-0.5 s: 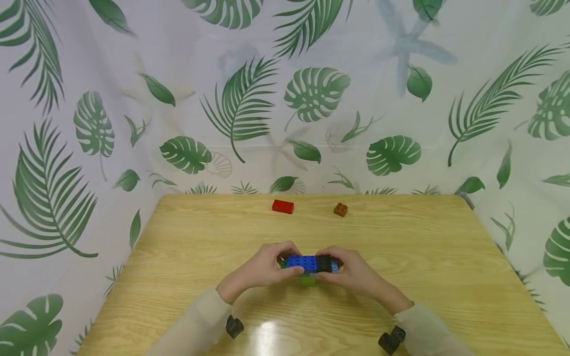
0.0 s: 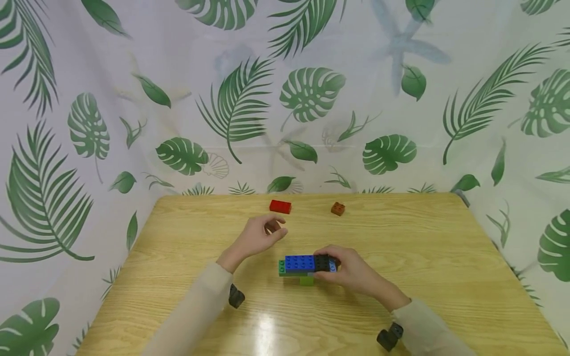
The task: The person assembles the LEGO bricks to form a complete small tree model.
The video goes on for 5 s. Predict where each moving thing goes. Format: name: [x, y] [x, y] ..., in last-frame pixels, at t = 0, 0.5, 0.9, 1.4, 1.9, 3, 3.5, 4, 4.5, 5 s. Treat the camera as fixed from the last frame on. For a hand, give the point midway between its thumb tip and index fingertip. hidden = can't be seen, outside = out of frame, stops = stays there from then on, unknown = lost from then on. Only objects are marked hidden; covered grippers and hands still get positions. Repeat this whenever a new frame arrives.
red rectangular LEGO brick: [281, 207] [281, 207] [281, 207] [281, 207] [281, 211] [294, 229] [303, 249] [307, 255] stops
left hand: [295, 223] [286, 205] [284, 201] [286, 205] [289, 210] [299, 229] [307, 246] [310, 252] [310, 255] [311, 257]

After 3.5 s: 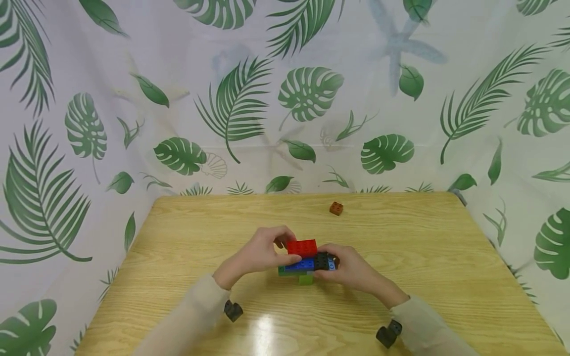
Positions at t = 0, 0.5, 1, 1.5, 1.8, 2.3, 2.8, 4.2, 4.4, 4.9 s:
left hand: [306, 245] [309, 251] stops
right hand: [319, 257] [319, 258] [319, 259] [319, 258] [319, 259] [318, 255] [317, 253] [338, 219] [340, 212] [341, 204]

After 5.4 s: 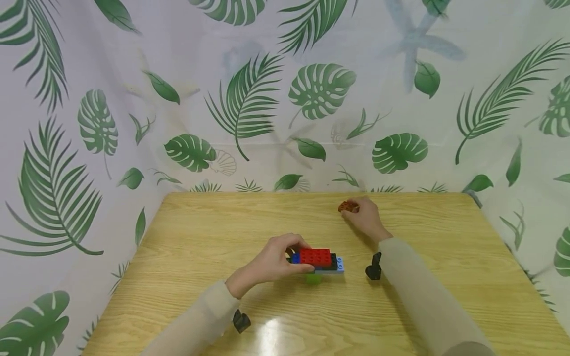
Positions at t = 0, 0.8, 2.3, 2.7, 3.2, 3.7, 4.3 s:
brown square LEGO brick: [346, 207] [328, 206] [317, 252] stops
right hand: [349, 204] [333, 204] [323, 248] stops

